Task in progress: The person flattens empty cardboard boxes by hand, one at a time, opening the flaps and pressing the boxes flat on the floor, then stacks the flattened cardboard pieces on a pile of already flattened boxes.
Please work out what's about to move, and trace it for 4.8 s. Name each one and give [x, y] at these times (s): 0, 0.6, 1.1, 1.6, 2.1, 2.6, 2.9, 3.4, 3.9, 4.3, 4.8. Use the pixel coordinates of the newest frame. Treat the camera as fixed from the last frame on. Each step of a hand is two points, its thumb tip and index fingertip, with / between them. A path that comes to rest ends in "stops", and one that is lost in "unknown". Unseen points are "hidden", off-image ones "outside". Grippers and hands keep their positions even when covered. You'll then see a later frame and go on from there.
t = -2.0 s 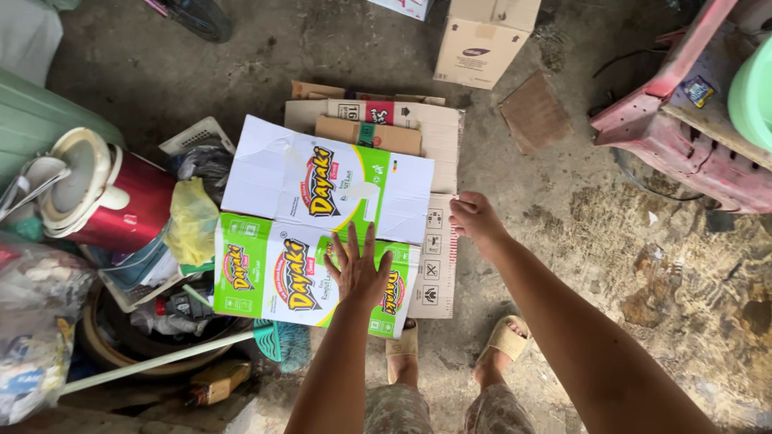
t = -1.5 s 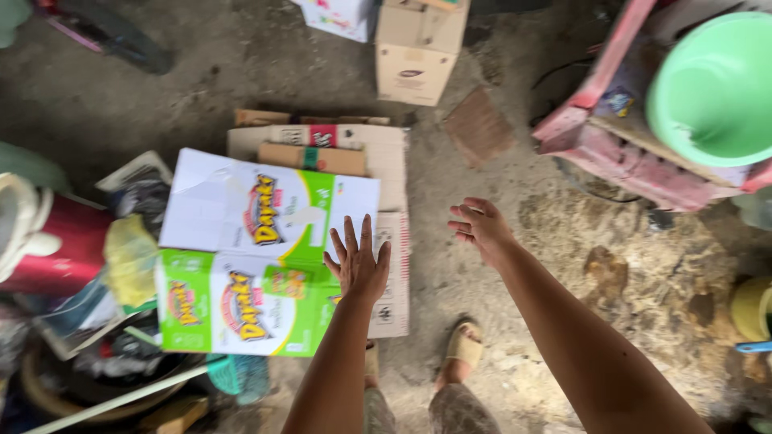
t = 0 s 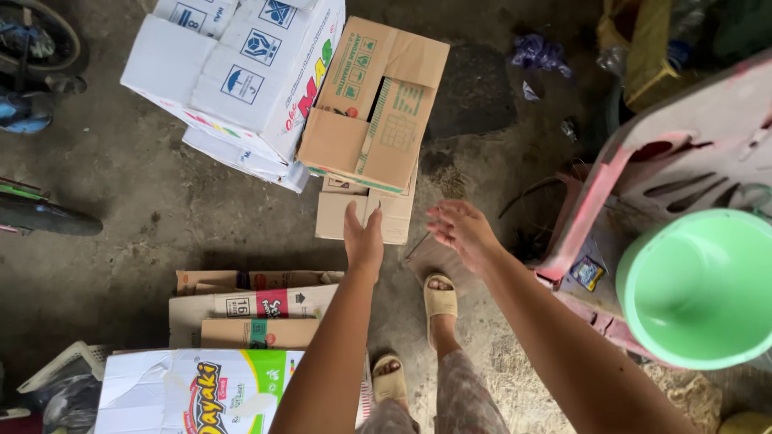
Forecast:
brown Rio box with green stripe: [374, 104] [365, 130] [399, 142] [416, 203] [444, 225] [464, 285] [471, 305] [460, 315] [438, 334] [434, 334] [401, 336]
left hand: [378, 211]/[352, 201] [389, 189]/[348, 179] [429, 196]/[419, 204] [449, 268]/[443, 275] [436, 296]/[388, 270] [526, 392]/[464, 362] outside/[478, 426] outside outside outside outside
right hand: [444, 210]/[440, 204] [436, 161]/[429, 164] [426, 156]/[442, 171] [447, 238]/[446, 249] [477, 308]/[489, 305] [554, 427]/[562, 413] outside outside outside outside outside

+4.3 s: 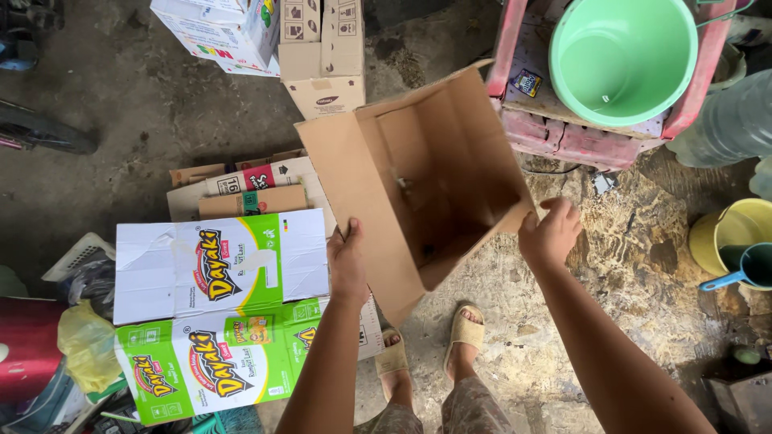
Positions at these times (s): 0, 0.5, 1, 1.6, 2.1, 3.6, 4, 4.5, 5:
brown Rio box with green stripe: [413, 187] [381, 188] [432, 233] [415, 208] [427, 213] [388, 228] [397, 248] [390, 240] [391, 238]
left hand: [356, 222]/[361, 218] [341, 218]/[348, 218] [364, 247]/[376, 237] [403, 234]/[403, 225] [385, 235]/[343, 221] [371, 246]/[289, 218] [392, 253]/[306, 230] [375, 258]/[299, 220] [361, 266]/[294, 232]
right hand: [537, 212]/[548, 202] [434, 264]/[433, 261] [474, 175]/[468, 163] [451, 179]/[435, 177] [427, 211]/[425, 203] [461, 186]/[488, 169] [398, 265]/[430, 179] [411, 253]/[447, 184] [457, 234]/[452, 185]

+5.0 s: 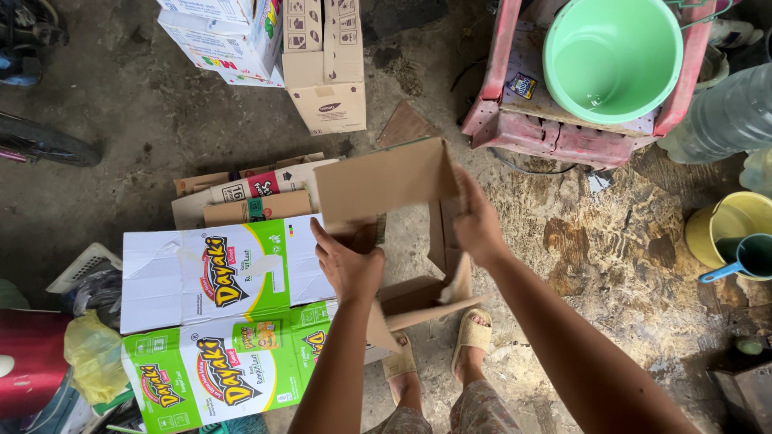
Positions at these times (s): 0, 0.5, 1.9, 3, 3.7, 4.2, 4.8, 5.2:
brown Rio box with green stripe: [398, 235] [415, 240] [408, 167] [232, 291] stops
tan Siip box with purple print: [324, 66] [324, 66] [324, 66] [324, 66] [324, 66] [324, 66] [335, 63] [341, 55]
left hand: [374, 254]/[309, 221] [342, 242]/[337, 241] [341, 214]/[353, 209] [287, 249]/[248, 237] [382, 113]/[351, 105] [353, 86]/[330, 85] [355, 83]/[330, 80] [366, 58]/[362, 58]
right hand: [466, 219]/[460, 173] [481, 205]/[476, 187] [468, 193]/[449, 196] [382, 171]/[382, 182] [469, 65]/[453, 82] [427, 27]/[419, 48] [411, 25]/[403, 43] [405, 27]/[401, 42]

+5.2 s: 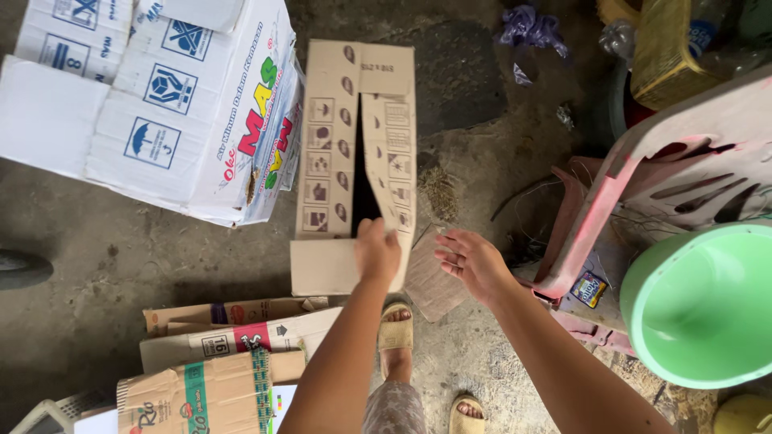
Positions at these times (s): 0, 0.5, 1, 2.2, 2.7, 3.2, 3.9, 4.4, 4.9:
tan Siip box with purple print: [357, 166] [397, 227] [444, 296] outside outside outside outside outside outside
left hand: [394, 234]/[388, 233] [458, 323]/[458, 315] outside/[526, 424] outside outside outside outside outside outside
right hand: [458, 231]/[446, 231] [451, 299]/[481, 272] [515, 369]/[521, 358] outside outside outside outside outside outside

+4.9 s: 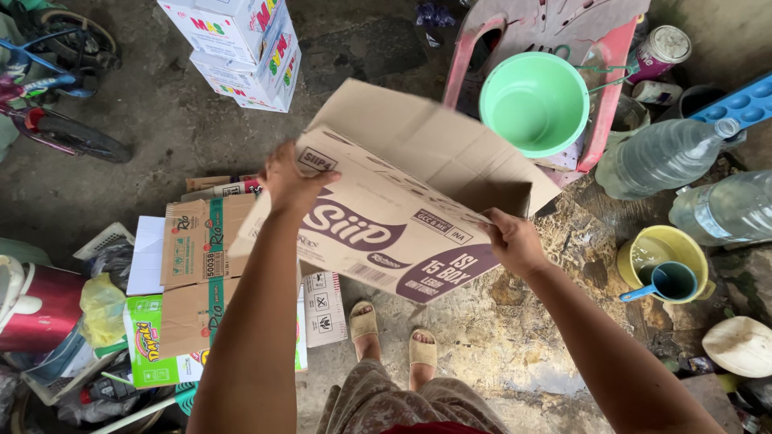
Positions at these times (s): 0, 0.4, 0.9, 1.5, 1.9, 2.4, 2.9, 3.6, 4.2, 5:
tan Siip box with purple print: [398, 199] [377, 217] [389, 199] [393, 203] [291, 208] [231, 218] stops
white MAS cardboard box: [220, 24] [220, 24] [220, 24] [220, 24] [220, 24] [220, 24] [220, 24] [220, 24] [220, 24] [244, 16]
left hand: [341, 178]/[304, 143] [387, 187]/[368, 189] [401, 214]/[395, 207] [327, 240]/[329, 236] [261, 249]/[244, 233] [198, 343]/[182, 358] [214, 257]/[202, 265] [283, 131]/[289, 139] [257, 63]/[251, 68] [240, 38]/[218, 36]
right hand: [489, 222]/[483, 226] [494, 193]/[492, 206] [478, 198]/[467, 198] [442, 213]/[432, 209] [373, 222]/[374, 206] [323, 272]/[338, 261] [341, 204]/[348, 200] [394, 87]/[394, 87] [344, 29]/[347, 33] [304, 20]/[309, 27]

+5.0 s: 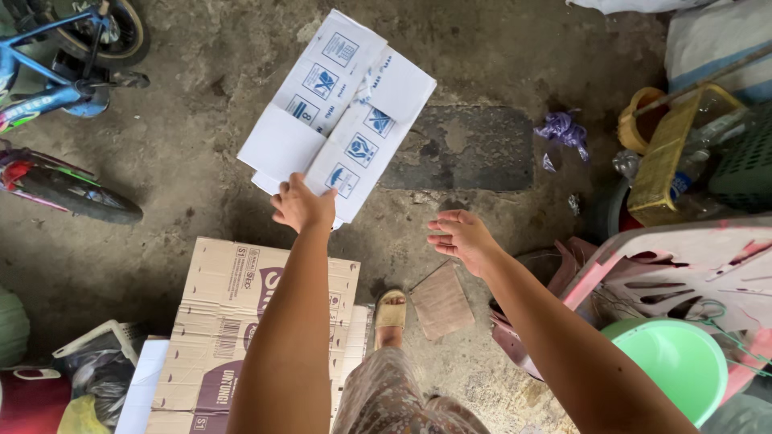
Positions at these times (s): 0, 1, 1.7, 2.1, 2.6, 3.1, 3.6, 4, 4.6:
white MAS cardboard box: [338, 118] [443, 245] [439, 274] [420, 313] [412, 344] [433, 349] [463, 350] [466, 371] [492, 393]
left hand: [336, 196]/[305, 183] [548, 391]/[549, 396] outside/[492, 423] outside outside outside outside outside outside
right hand: [442, 222]/[439, 216] [531, 316]/[530, 316] outside outside outside outside outside outside outside

